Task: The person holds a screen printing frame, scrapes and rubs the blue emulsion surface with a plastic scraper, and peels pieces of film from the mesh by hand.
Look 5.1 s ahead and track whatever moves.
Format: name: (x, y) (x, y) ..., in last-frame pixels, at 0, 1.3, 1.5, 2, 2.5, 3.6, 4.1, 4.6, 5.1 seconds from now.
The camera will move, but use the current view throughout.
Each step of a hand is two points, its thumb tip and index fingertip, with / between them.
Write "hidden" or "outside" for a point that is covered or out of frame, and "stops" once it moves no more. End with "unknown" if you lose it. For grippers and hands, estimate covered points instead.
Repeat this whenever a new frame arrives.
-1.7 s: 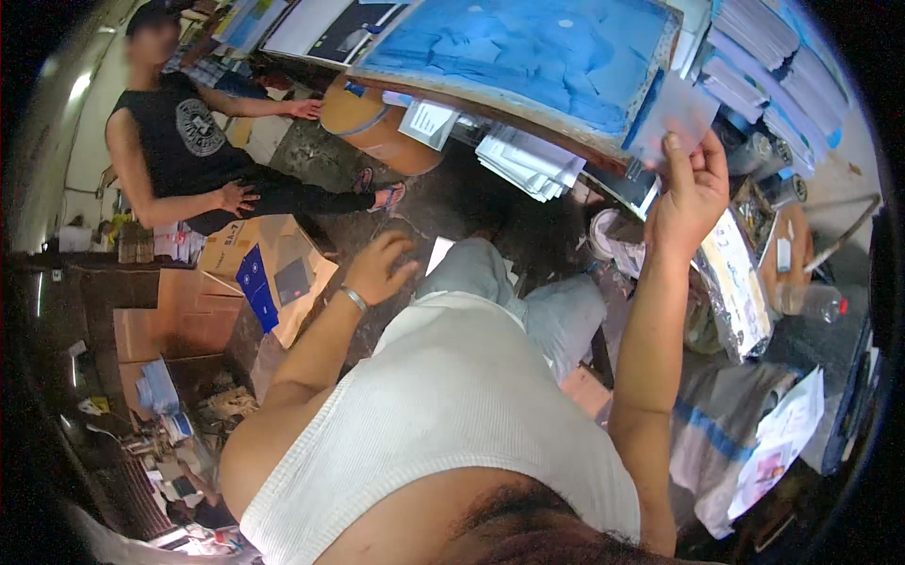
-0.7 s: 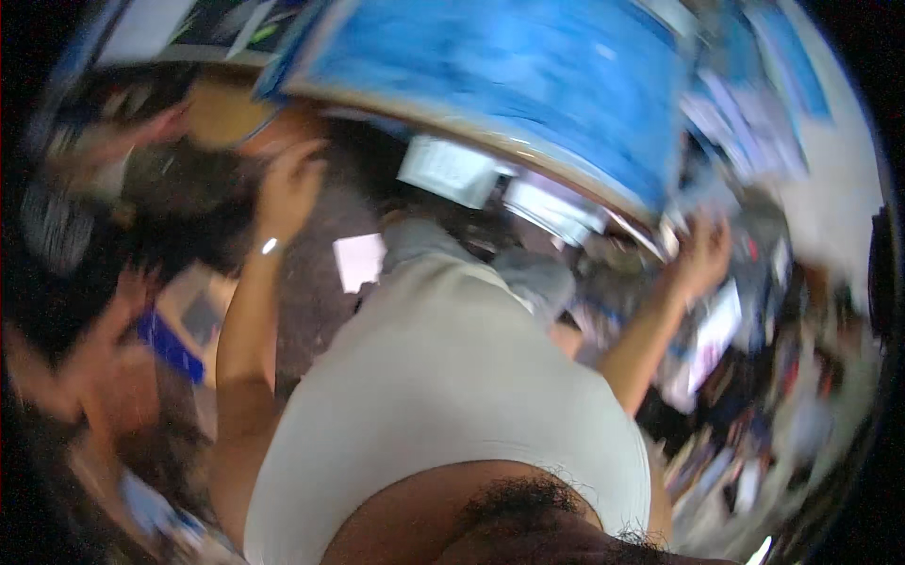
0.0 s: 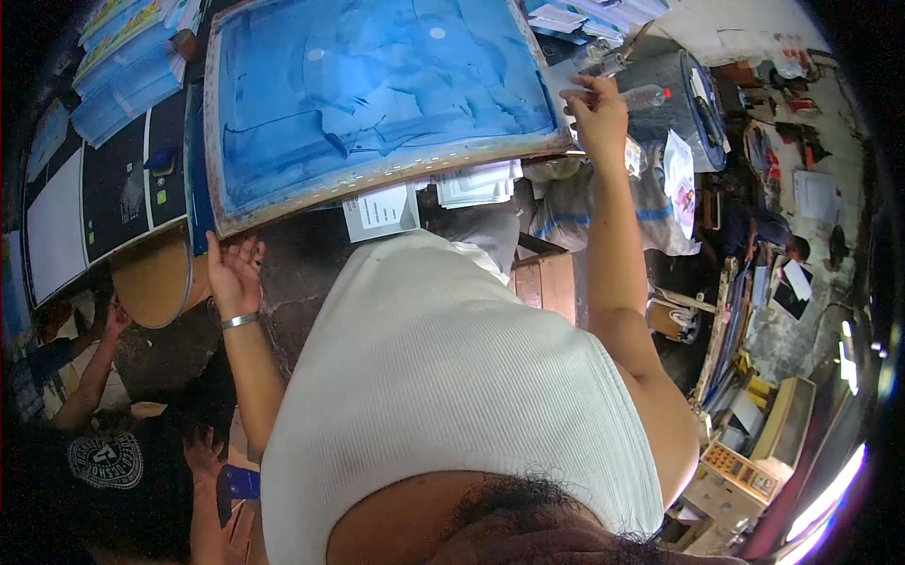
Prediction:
wooden screen printing frame with blue mesh: (379, 88) (369, 91) (366, 92) (363, 89) (365, 89) (356, 82) (362, 76) (347, 85) (340, 84)
translucent plastic scraper card: (570, 79) (559, 87) (539, 89) (478, 93) (429, 107) (298, 125) (255, 138) (295, 72) (270, 6)
left hand: (210, 233)/(231, 222) (218, 230)/(235, 216) (219, 230)/(235, 216) (220, 229)/(237, 215) (222, 229)/(238, 215) (221, 228)/(236, 210) (221, 223)/(236, 207) (229, 227)/(244, 211) (236, 230)/(246, 211)
right hand: (570, 97)/(571, 82) (554, 100)/(549, 84) (538, 102)/(532, 85) (490, 103)/(487, 83) (441, 112)/(432, 92) (310, 141)/(302, 119) (263, 139)/(255, 116) (301, 73)/(296, 54) (275, 0)/outside

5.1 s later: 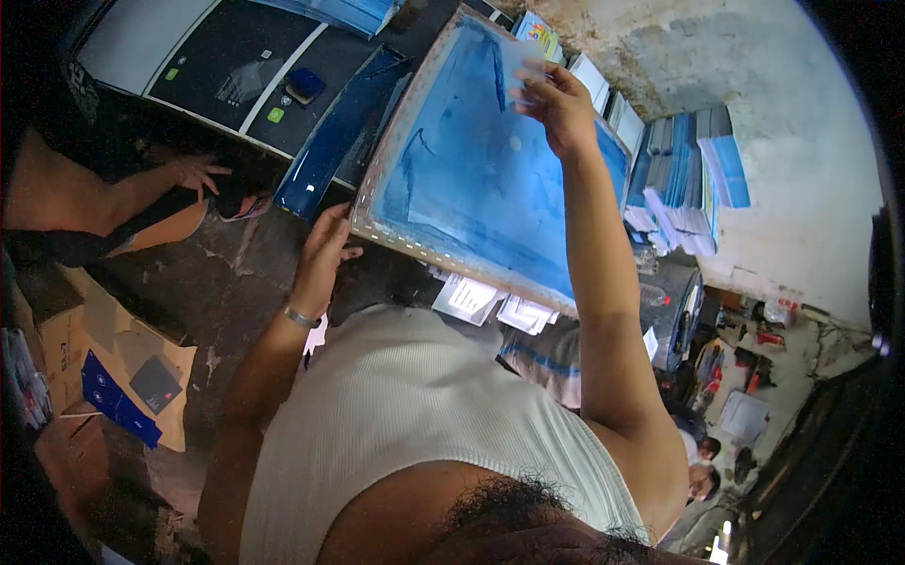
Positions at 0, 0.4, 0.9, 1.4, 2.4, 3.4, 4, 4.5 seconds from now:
wooden screen printing frame with blue mesh: (488, 167) (483, 159) (482, 161) (482, 160) (479, 171) (489, 173) (496, 185) (497, 182)
translucent plastic scraper card: (519, 75) (501, 46) (495, 46) (510, 28) (478, 77) (424, 163) (426, 220) (488, 230)
right hand: (530, 79)/(525, 63) (509, 45)/(510, 35) (516, 50)/(512, 40) (527, 34)/(517, 21) (503, 79)/(488, 64) (461, 167)/(433, 156) (469, 202)/(436, 208) (511, 215)/(488, 222)

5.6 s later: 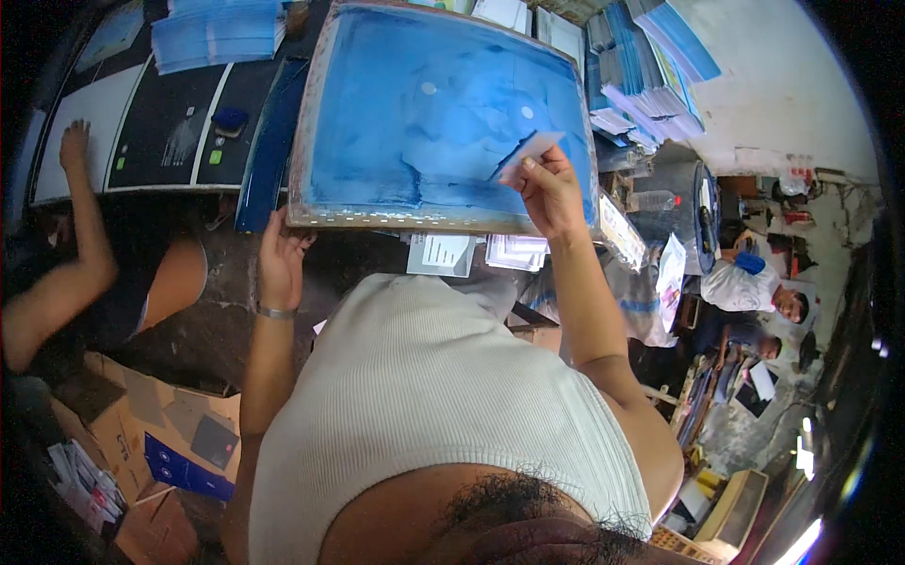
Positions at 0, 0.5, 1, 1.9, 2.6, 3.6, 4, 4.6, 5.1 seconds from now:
wooden screen printing frame with blue mesh: (445, 116) (443, 119) (445, 118) (432, 144) (432, 138) (425, 138) (427, 142) (429, 147) (428, 149)
translucent plastic scraper card: (526, 158) (552, 145) (538, 95) (519, 92) (487, 84) (479, 82) (489, 113) (457, 56) (439, 59)
left hand: (274, 214)/(297, 201) (276, 217)/(296, 204) (276, 224)/(296, 207) (261, 242)/(273, 219) (249, 226)/(263, 208) (256, 233)/(268, 207) unknown
right hand: (527, 162)/(526, 149) (560, 149)/(565, 142) (529, 96)/(526, 90) (533, 84)/(517, 83) (494, 67)/(491, 66) (513, 68)/(487, 75) (516, 94)/(496, 104) (476, 37)/(461, 46) (470, 38)/(445, 48)

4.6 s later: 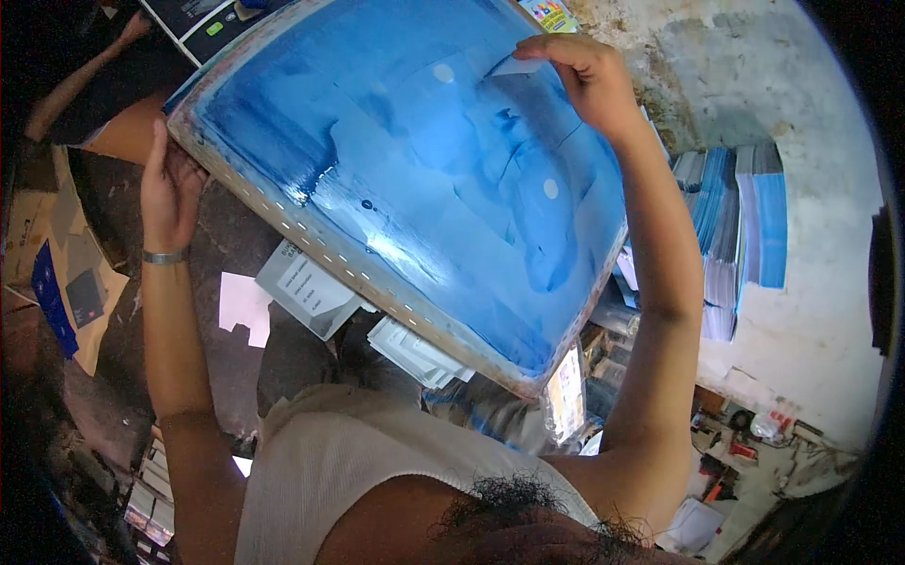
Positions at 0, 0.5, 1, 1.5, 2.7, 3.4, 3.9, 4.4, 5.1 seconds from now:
translucent plastic scraper card: (513, 65) (491, 62) (484, 40) (507, 111) (510, 139) (501, 107) (502, 110) (520, 132) (524, 145)
right hand: (552, 58)/(525, 54) (545, 62)/(507, 53) (528, 34)/(499, 29) (559, 110)/(525, 104) (557, 131)/(523, 129) (550, 107)/(515, 97) (553, 110)/(510, 99) (565, 125)/(531, 119) (569, 141)/(537, 140)

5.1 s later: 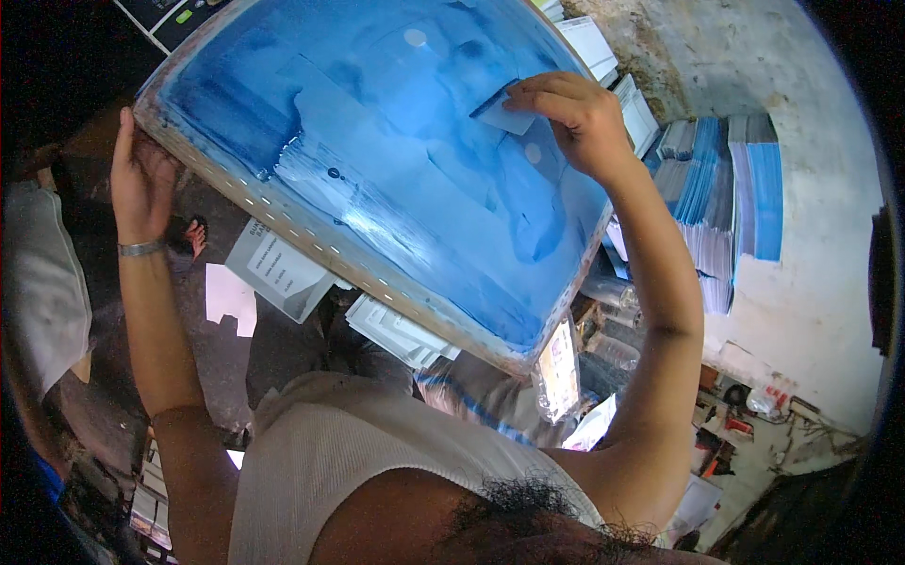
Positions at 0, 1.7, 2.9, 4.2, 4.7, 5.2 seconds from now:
wooden screen printing frame with blue mesh: (385, 130) (399, 126) (363, 111) (389, 109) (406, 115) (404, 120)
translucent plastic scraper card: (503, 109) (433, 146) (314, 64) (444, 243) (524, 255) (573, 267)
left hand: (128, 117)/(160, 98) (130, 113)/(163, 90) (150, 110)/(177, 98) (156, 115)/(184, 108) stops
right hand: (552, 104)/(517, 103) (483, 167)/(446, 133) (364, 92)/(328, 54) (497, 253)/(461, 234) (539, 278)/(547, 235) (584, 293)/(599, 236)

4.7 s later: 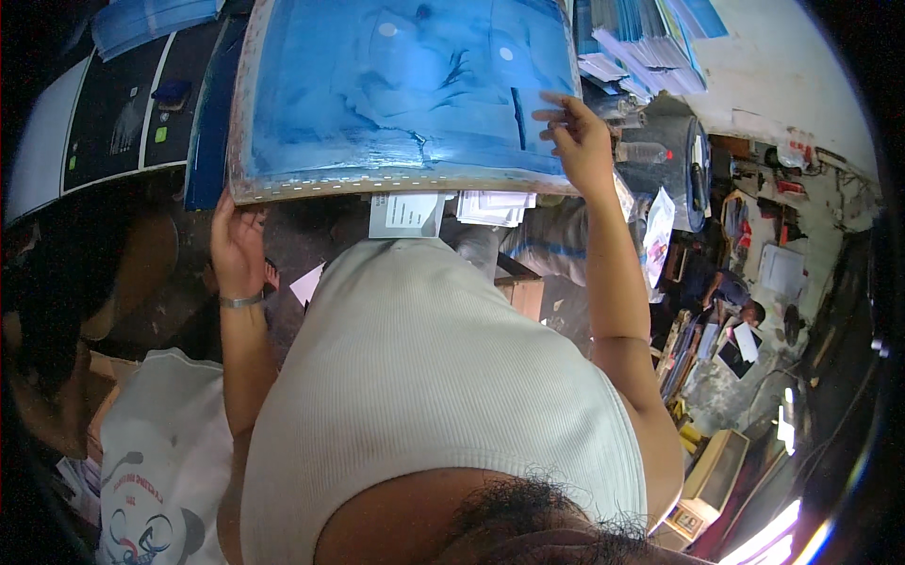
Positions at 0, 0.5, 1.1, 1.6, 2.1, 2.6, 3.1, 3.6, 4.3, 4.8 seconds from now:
translucent plastic scraper card: (537, 119) (571, 112) (491, 116) (526, 113) (482, 121) (486, 64) (473, 68) (462, 86) (444, 123) (428, 121)
right hand: (554, 128)/(543, 100) (586, 124)/(575, 87) (509, 154)/(490, 116) (538, 128)/(531, 103) (494, 131)/(481, 105) (503, 65)/(495, 44) (494, 70)/(475, 55) (492, 95)/(464, 78) (470, 136)/(442, 112) (445, 144)/(425, 102)

